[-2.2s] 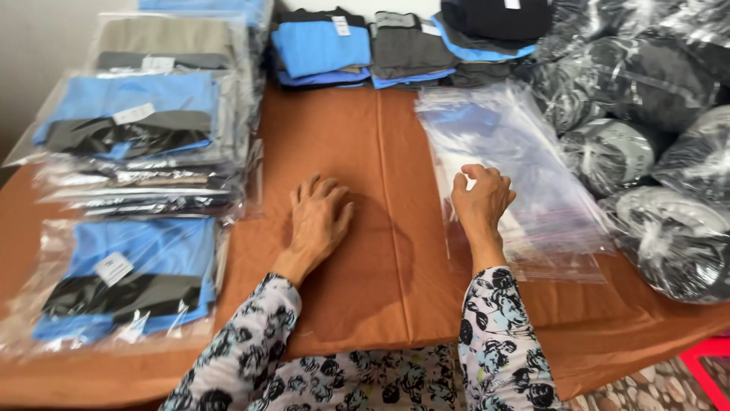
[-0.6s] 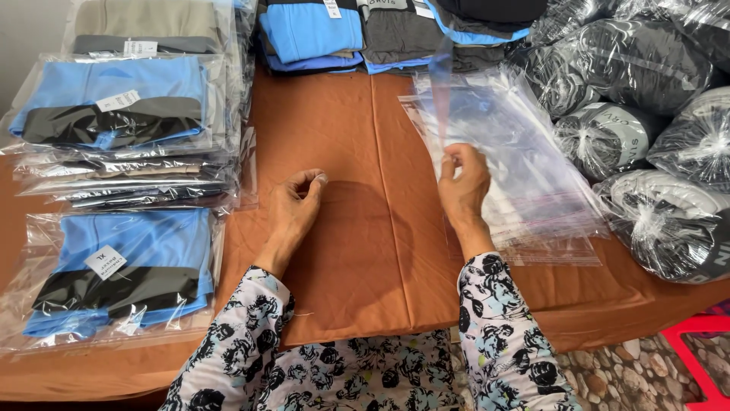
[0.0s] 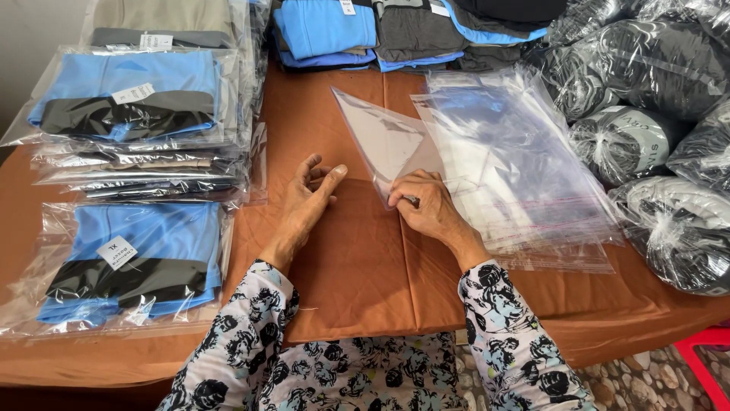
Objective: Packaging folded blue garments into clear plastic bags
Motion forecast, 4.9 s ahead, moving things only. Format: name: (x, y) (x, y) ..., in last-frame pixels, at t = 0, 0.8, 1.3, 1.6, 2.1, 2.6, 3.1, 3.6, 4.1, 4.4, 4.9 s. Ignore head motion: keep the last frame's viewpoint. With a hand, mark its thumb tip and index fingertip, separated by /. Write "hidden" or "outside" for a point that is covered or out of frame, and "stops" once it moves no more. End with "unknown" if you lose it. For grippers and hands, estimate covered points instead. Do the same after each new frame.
clear plastic bag: (394, 148) (400, 153) (370, 161) (376, 171) (378, 172) (381, 181) (382, 181) (385, 176) (382, 165) (382, 150) (382, 146)
left hand: (346, 168)/(319, 161) (363, 182)/(335, 164) (314, 164)/(316, 168) (311, 149)/(303, 157) (308, 159)/(309, 166) (313, 154)/(310, 165) (313, 168)/(319, 178) (311, 161)/(309, 164) (310, 161)/(310, 171) (310, 153)/(307, 171) (302, 159)/(299, 155)
right hand: (396, 200)/(393, 208) (374, 210)/(365, 193) (440, 158)/(437, 163) (473, 172)/(485, 180) (473, 169)/(472, 167) (463, 168)/(477, 151) (461, 170)/(462, 165) (472, 165)/(477, 153) (464, 162)/(470, 157) (474, 151)/(480, 160) (490, 145)/(488, 158)

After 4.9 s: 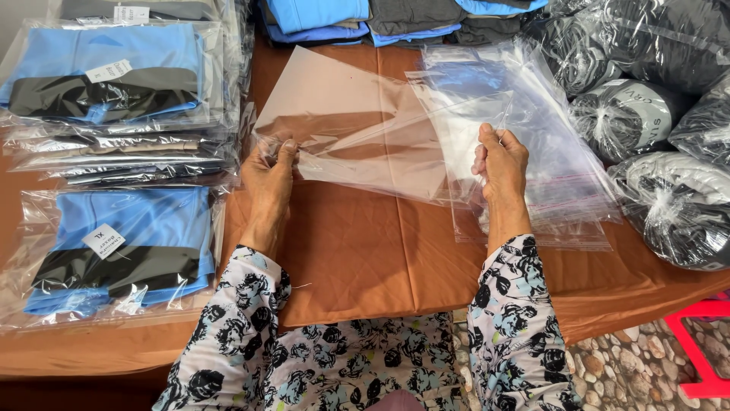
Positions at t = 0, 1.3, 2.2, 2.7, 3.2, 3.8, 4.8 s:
clear plastic bag: (374, 128) (385, 133) (365, 117) (357, 117) (347, 131) (412, 134) (363, 137)
left hand: (290, 143)/(288, 138) (307, 135)/(251, 98) (352, 178)/(355, 172) (348, 165)/(347, 160) (362, 173)/(299, 112) (246, 141)/(228, 106) (270, 124)/(272, 125)
right hand: (487, 125)/(484, 139) (485, 126)/(486, 138) (442, 138)/(430, 144) (389, 167)/(394, 136) (427, 149)/(413, 135) (530, 143)/(532, 136) (498, 140)/(488, 142)

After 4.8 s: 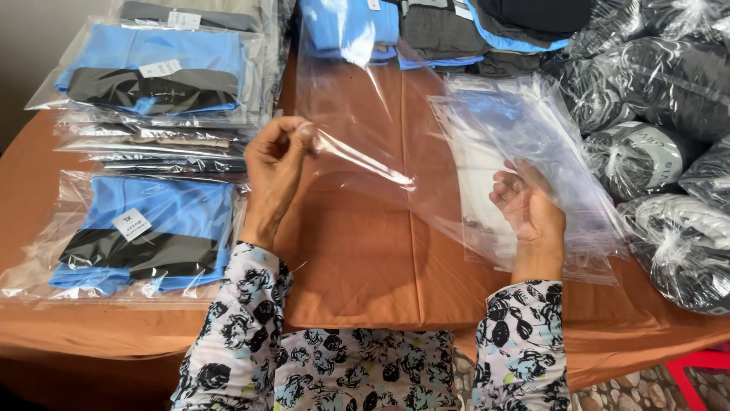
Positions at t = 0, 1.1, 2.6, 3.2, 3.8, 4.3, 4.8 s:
clear plastic bag: (394, 148) (382, 188) (376, 190) (367, 189) (359, 188) (353, 188) (353, 188)
folded blue boxer shorts with black waistband: (349, 23) (349, 23) (349, 23) (349, 23) (349, 23) (349, 23) (360, 8)
left hand: (313, 126)/(314, 127) (288, 182)/(284, 179) (390, 208)/(384, 195) (426, 201)/(422, 201) (430, 204)/(424, 209) (425, 254)/(420, 248) (424, 253)/(424, 247)
right hand: (522, 165)/(512, 165) (470, 187)/(476, 190) (468, 176)/(468, 174) (462, 164)/(439, 177) (363, 79)/(368, 90) (367, 23)/(374, 48) (370, 19)/(381, 33)

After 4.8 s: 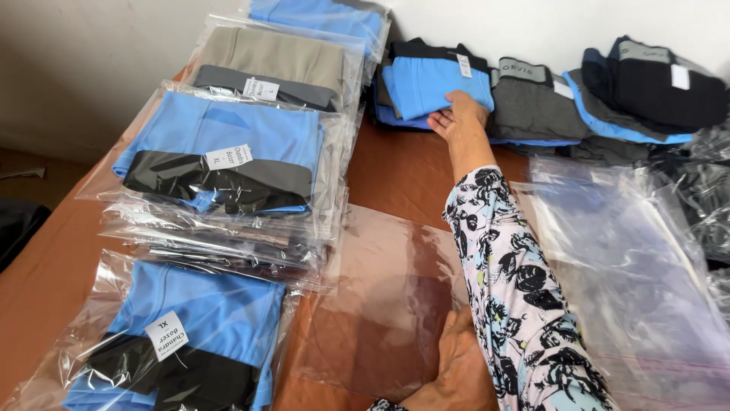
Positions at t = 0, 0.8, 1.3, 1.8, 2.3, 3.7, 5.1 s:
folded blue boxer shorts with black waistband: (439, 80) (463, 85) (526, 242) outside outside outside outside
left hand: (500, 404)/(500, 396) (520, 356)/(509, 355) (469, 311)/(501, 310) outside outside outside outside
right hand: (450, 92)/(457, 104) (515, 68)/(496, 63) (608, 232)/(565, 197) outside outside/(478, 389) outside outside

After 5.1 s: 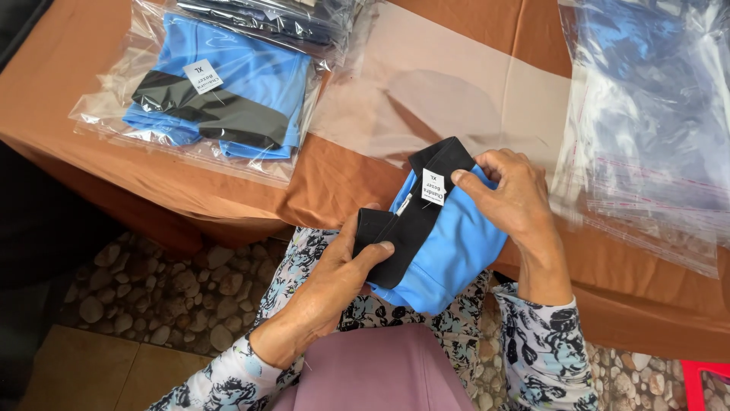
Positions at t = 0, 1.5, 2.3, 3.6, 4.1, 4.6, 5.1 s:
clear plastic bag: (445, 100) (445, 100) (445, 100) (462, 142) (468, 127) (471, 136) (472, 133)
folded blue boxer shorts with black waistband: (431, 228) (429, 231) (472, 251) (659, 313) (641, 306) (639, 312) (639, 314)
left hand: (383, 248)/(391, 225) (379, 244)/(389, 218) (432, 228)/(427, 202) (468, 192)/(448, 172) (464, 245)/(456, 223) (459, 226)/(458, 223) (447, 225)/(464, 223)
right hand: (457, 178)/(471, 182) (471, 201)/(470, 178) (483, 283)/(494, 238) (679, 340)/(688, 328) (660, 331)/(673, 319) (661, 335)/(673, 321) (656, 338)/(669, 323)

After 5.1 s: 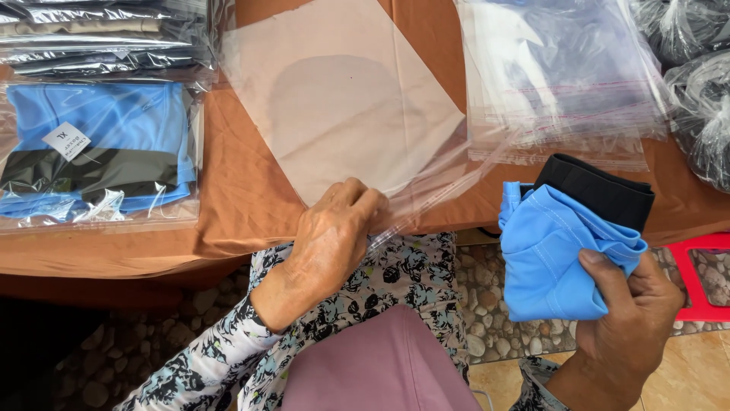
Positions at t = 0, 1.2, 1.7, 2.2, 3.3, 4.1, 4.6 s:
clear plastic bag: (356, 120) (350, 98) (349, 102) (339, 85) (306, 120) (303, 126) (319, 123)
folded blue boxer shorts with black waistband: (573, 240) (447, 213) (418, 167) (391, 134) (358, 152) (354, 152) (368, 150)
left hand: (364, 217)/(378, 210) (386, 198)/(414, 136) (427, 221)/(467, 160) (420, 226)/(472, 162) (403, 248)/(434, 177) (428, 257)/(449, 191) (429, 264)/(450, 200)
right hand: (593, 258)/(601, 240) (473, 225)/(462, 186) (449, 184)/(456, 170) (395, 152)/(408, 94) (383, 180)/(377, 151) (380, 198)/(366, 182) (405, 172)/(410, 130)

